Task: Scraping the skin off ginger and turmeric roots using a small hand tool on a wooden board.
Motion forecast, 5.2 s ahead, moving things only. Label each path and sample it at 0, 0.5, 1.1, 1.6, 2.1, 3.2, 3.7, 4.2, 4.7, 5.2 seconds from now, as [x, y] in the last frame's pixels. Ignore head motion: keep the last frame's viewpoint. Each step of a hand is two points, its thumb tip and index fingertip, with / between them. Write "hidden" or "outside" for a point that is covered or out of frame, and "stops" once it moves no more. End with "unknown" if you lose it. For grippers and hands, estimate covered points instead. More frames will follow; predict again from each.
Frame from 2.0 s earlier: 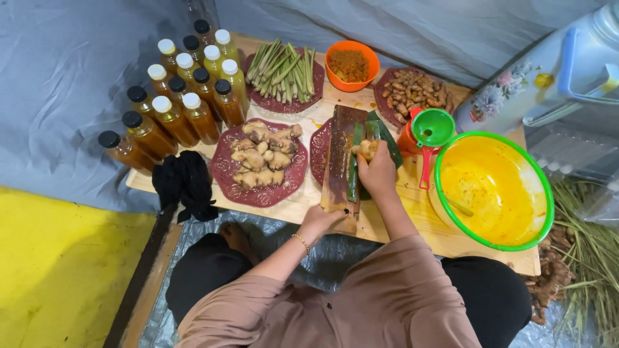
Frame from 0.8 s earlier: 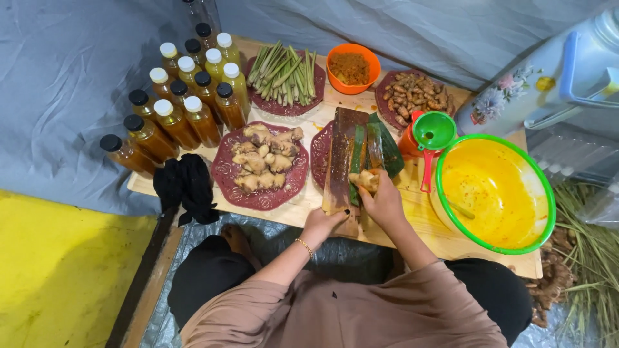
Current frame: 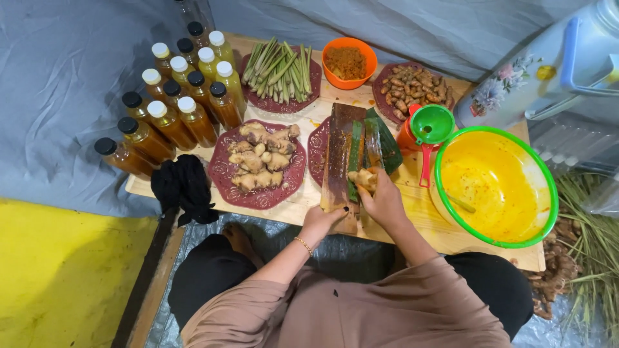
piece of ginger root: [364, 179] [367, 147] [365, 145] [365, 178] [362, 137] [364, 143] [364, 171] [371, 149] [370, 165] [368, 155]
right hand: [358, 189]/[370, 172] [360, 155]/[373, 141] [357, 152]/[370, 139] [360, 189]/[371, 169] [353, 145]/[365, 130] [357, 153]/[370, 138] [358, 179]/[369, 163] [364, 159]/[377, 145] [364, 174]/[376, 159] [363, 165]/[376, 151]

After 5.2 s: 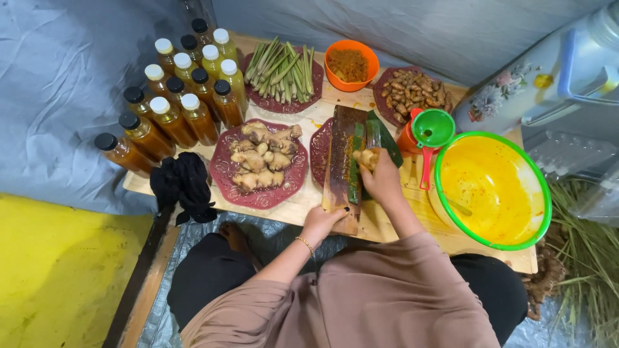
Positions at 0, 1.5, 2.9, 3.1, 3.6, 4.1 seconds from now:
piece of ginger root: [366, 158] [357, 163] [367, 138] [364, 152] [364, 183] [367, 136]
right hand: [360, 167]/[373, 153] [350, 171]/[360, 154] [359, 146]/[370, 132] [359, 162]/[370, 146] [359, 194]/[369, 176] [357, 145]/[370, 132]

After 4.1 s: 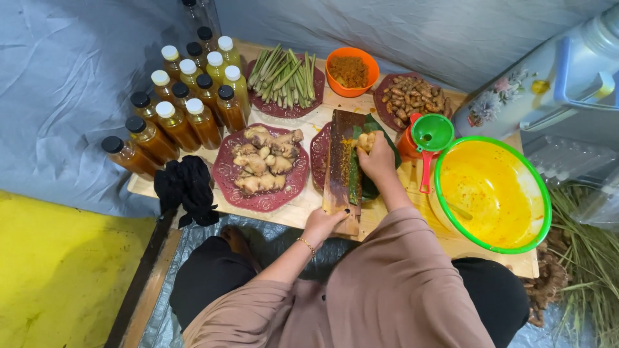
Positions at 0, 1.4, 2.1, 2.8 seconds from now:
piece of ginger root: [366, 141] [367, 179] [367, 147] [366, 162]
right hand: [357, 150]/[369, 137] [360, 188]/[371, 174] [359, 155]/[373, 147] [363, 169]/[373, 155]

